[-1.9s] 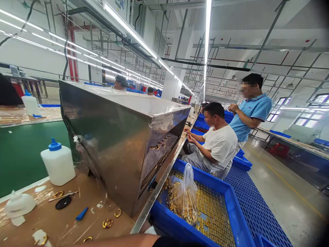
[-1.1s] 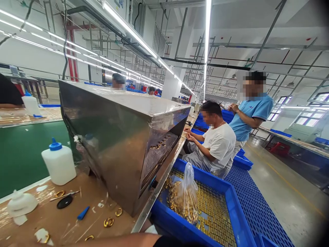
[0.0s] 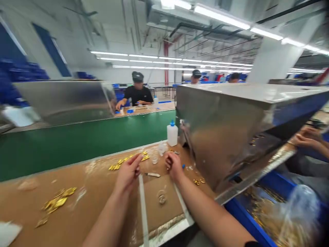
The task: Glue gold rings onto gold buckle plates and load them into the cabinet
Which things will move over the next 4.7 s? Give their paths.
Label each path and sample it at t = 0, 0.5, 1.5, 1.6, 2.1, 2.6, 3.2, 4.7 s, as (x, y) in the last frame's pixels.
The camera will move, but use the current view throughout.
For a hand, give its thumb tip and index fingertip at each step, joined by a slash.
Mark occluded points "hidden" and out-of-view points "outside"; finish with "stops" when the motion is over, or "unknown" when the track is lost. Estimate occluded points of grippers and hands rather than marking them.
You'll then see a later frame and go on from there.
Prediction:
square gold buckle plate: hidden (157, 174) (160, 174) (160, 174) (159, 174) (160, 174) (159, 173) (153, 168)
thin wooden glue stick: hidden (161, 191) (162, 191) (162, 191) (163, 194) (163, 193) (164, 191) (155, 154)
left hand: (146, 157)/(144, 156) (160, 178)/(160, 171) (161, 178)/(162, 172) (161, 178)/(162, 171) (161, 178)/(162, 172) (161, 178)/(162, 172) (161, 178)/(161, 171) (154, 169)/(155, 166)
right hand: (164, 151)/(165, 159) (158, 175)/(168, 180) (164, 184)/(175, 189) (164, 185)/(174, 190) (166, 194)/(173, 196) (166, 190)/(174, 197) (168, 187)/(169, 191) (156, 154)/(159, 159)

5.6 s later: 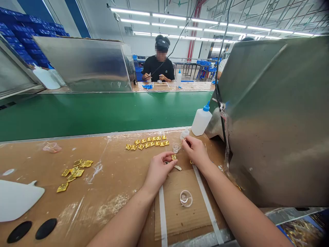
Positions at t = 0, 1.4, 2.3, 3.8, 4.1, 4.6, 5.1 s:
thin wooden glue stick: (181, 142) (180, 147) (181, 141) (178, 152) (178, 151) (180, 142) (182, 140)
right hand: (183, 140)/(187, 147) (179, 149)/(184, 156) (183, 142)/(187, 149) (178, 150)/(185, 157) (178, 150)/(184, 157) (181, 144)/(186, 150) (183, 142)/(187, 149)

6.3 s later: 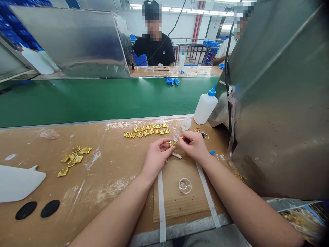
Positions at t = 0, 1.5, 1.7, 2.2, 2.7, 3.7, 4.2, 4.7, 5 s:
thin wooden glue stick: (178, 140) (181, 137) (179, 138) (178, 139) (178, 140) (182, 138) (181, 129) (187, 130) (182, 136)
right hand: (179, 139)/(186, 146) (183, 134)/(187, 141) (180, 137)/(186, 144) (179, 138)/(185, 145) (180, 139)/(187, 146) (188, 131)/(193, 141) (181, 132)/(188, 140) (195, 117)/(194, 129) (200, 140)/(201, 147)

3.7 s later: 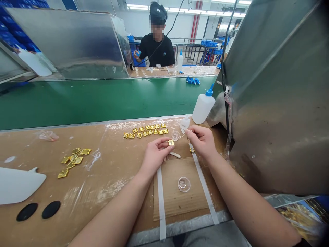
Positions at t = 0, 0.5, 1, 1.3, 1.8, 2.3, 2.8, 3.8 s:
thin wooden glue stick: (180, 137) (180, 129) (186, 129) (180, 136) hidden hidden hidden hidden
gold ring: hidden hidden hidden hidden hidden hidden (228, 181) (212, 168)
left hand: (176, 145)/(172, 140) (175, 144)/(171, 139) (176, 144)/(172, 138) (177, 146)/(173, 138) (181, 149)/(175, 139) stops
right hand: (186, 131)/(191, 140) (179, 132)/(187, 139) (193, 117)/(192, 129) (198, 139)/(199, 146) (219, 174)/(218, 174) (213, 174)/(214, 177) (235, 176)/(229, 186) (210, 169)/(213, 176)

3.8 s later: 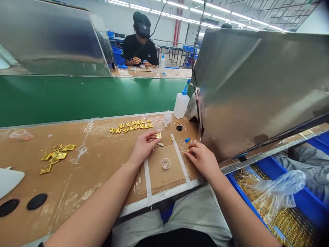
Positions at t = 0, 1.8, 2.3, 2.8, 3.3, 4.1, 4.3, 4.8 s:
square gold buckle plate: (158, 136) hidden hidden hidden (162, 139) (154, 131) stops
gold ring: hidden hidden hidden hidden (288, 147) (165, 125) (165, 129) (167, 130)
right hand: (186, 152)/(189, 157) (192, 157)/(194, 160) (241, 115)/(239, 119) unknown

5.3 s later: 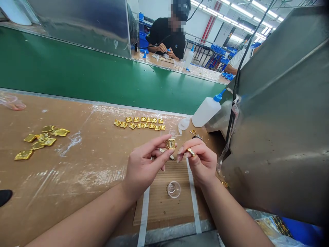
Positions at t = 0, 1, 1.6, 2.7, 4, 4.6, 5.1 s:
square gold buckle plate: (171, 143) (171, 145) (170, 142) (170, 144) (184, 155) (187, 153) (177, 150)
gold ring: (191, 152) (190, 150) (179, 142) (187, 138) (199, 133) (210, 132) (193, 139)
left hand: (172, 151)/(171, 136) (173, 152)/(171, 137) (171, 148)/(172, 135) (175, 150)/(176, 136) (176, 154)/(176, 150) (182, 154)/(178, 157) (177, 149)/(174, 154)
right hand: (191, 158)/(183, 159) (190, 156)/(184, 155) (180, 146)/(176, 149) (186, 142)/(182, 147) (209, 128)/(198, 137) (222, 129)/(205, 136) (200, 134)/(192, 144)

